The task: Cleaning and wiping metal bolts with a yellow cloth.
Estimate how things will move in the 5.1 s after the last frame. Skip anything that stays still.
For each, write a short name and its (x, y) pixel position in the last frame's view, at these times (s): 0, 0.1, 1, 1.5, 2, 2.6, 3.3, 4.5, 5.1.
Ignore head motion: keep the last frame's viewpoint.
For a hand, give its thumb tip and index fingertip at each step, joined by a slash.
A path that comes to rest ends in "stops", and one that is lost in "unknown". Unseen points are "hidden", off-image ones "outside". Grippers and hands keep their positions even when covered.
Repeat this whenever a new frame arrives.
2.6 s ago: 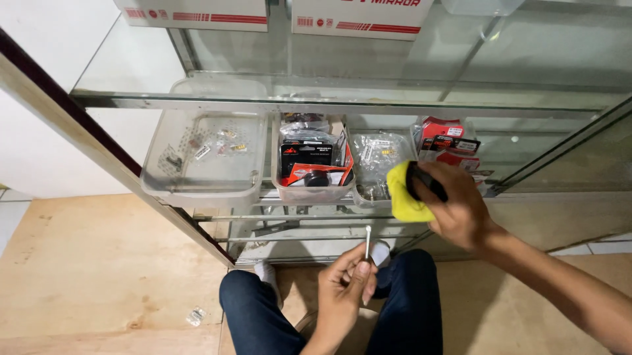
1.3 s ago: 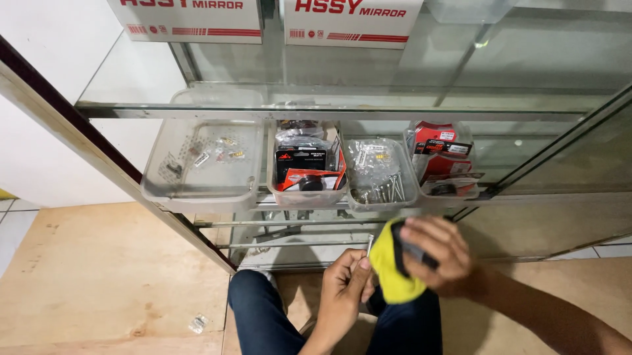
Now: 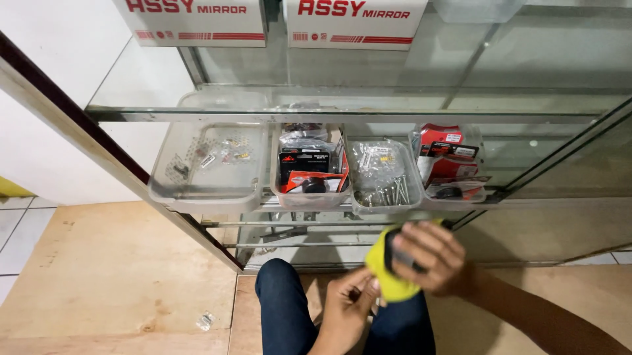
yellow and dark grey cloth: (393, 262) (405, 231) (368, 308) (365, 297) (377, 313) (389, 269) (369, 275) (397, 253) (398, 274)
long silver bolt: (378, 299) (386, 282) (345, 270) (341, 275) (336, 279) (349, 260) (345, 290) (361, 253) (380, 255)
left hand: (377, 283)/(382, 264) (386, 291)/(385, 264) (350, 277)/(357, 277) (357, 289)/(359, 284) (335, 274)/(343, 267) (352, 280)/(355, 264) (349, 288)/(355, 275) (364, 267)/(368, 259) (371, 270)/(375, 265)
right hand: (395, 270)/(392, 265) (400, 245)/(403, 229) (378, 315)/(377, 301) (373, 314)/(367, 288) (379, 320)/(373, 302) (405, 261)/(407, 245) (359, 288)/(361, 279) (404, 254)/(406, 247) (409, 277)/(413, 280)

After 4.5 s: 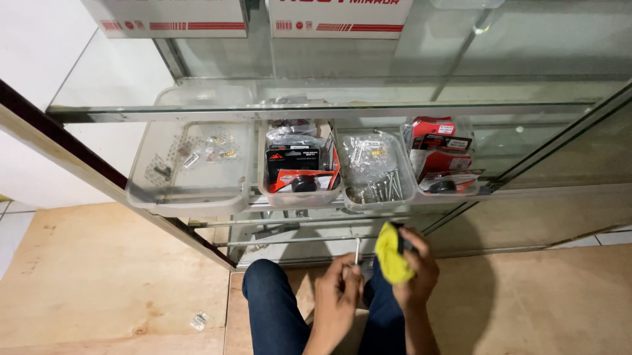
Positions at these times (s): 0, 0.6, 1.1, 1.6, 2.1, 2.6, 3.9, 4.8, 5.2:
yellow and dark grey cloth: (394, 252) (396, 274) (387, 278) (374, 254) (350, 261) (349, 263) (343, 261) (341, 270) (341, 276)
long silver bolt: (357, 253) (377, 255) (369, 255) (371, 219) hidden hidden hidden hidden hidden
left hand: (361, 267)/(365, 260) (368, 271)/(372, 266) (365, 267)/(368, 265) (374, 237)/(369, 219) (390, 179)/(384, 179) (389, 183)/(383, 192) (254, 232)/(241, 217) (191, 212)/(199, 200) (199, 209)/(199, 205)
right hand: (401, 253)/(403, 246) (407, 278)/(411, 281) (405, 271)/(398, 266) (368, 253)/(371, 238) (349, 267)/(351, 249) (347, 266)/(347, 249) (342, 263)/(341, 248) (340, 269)/(338, 261) (340, 277)/(339, 267)

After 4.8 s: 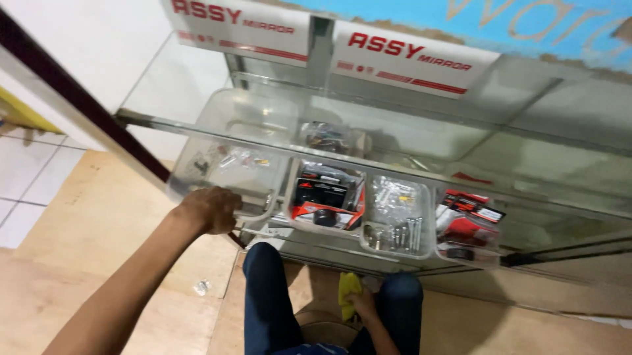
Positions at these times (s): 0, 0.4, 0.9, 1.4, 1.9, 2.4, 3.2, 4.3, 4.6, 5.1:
yellow and dark grey cloth: (349, 295) (347, 301) (348, 288) (350, 299) (402, 310) (403, 334) (423, 296) (398, 337) (440, 308) (434, 291)
long silver bolt: hidden hidden hidden (227, 216) (355, 285) (366, 297) (387, 321) (379, 318) (376, 318) (385, 329)
left hand: (228, 219)/(237, 208) (236, 218)/(236, 212) (245, 223)/(248, 208) (241, 218)/(247, 211) (341, 297)/(342, 295) (386, 332)/(391, 324) (380, 334)/(394, 320) (373, 341)/(385, 331) (377, 338)/(381, 325) (376, 345)/(387, 343)
right hand: (348, 294)/(348, 285) (345, 302)/(347, 291) (347, 289)/(351, 275) (351, 299)/(353, 285) (395, 319)/(401, 300) (400, 349)/(398, 343) (425, 310)/(419, 301) (398, 350)/(394, 351) (443, 305)/(450, 303) (433, 296)/(433, 295)

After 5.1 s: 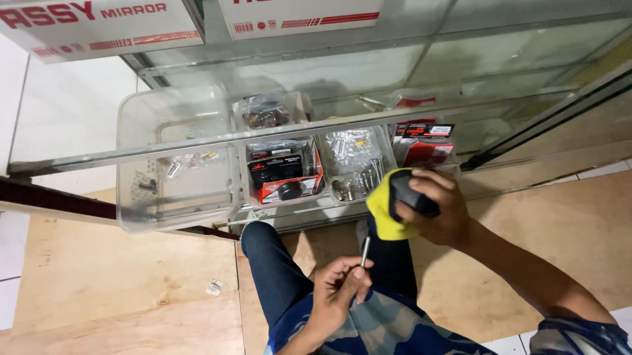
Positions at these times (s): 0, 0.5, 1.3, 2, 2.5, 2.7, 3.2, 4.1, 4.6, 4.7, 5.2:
yellow and dark grey cloth: (397, 204) (381, 255) (396, 246) (383, 241) (376, 241) (366, 247) (355, 264) (370, 238) (368, 234) (380, 232) (374, 257)
long silver bolt: (364, 253) (358, 264) (347, 282) (376, 260) (362, 251) (345, 252) (342, 253) (337, 256) (342, 266) (336, 260) (350, 272)
left hand: (361, 270)/(370, 264) (360, 275)/(368, 275) (356, 266)/(348, 263) (389, 288)/(377, 256) (358, 271)/(364, 254) (344, 269)/(347, 253) (334, 276)/(341, 252) (337, 273)/(339, 256) (340, 279)/(344, 268) (336, 274)/(340, 262) (346, 280)/(353, 266)
right hand: (398, 208)/(395, 208) (385, 270)/(380, 272) (394, 258)/(398, 235) (381, 257)/(380, 239) (371, 250)/(374, 230) (358, 258)/(363, 238) (353, 281)/(348, 273) (368, 240)/(367, 228) (361, 246)/(363, 240) (375, 236)/(378, 227) (359, 267)/(364, 264)

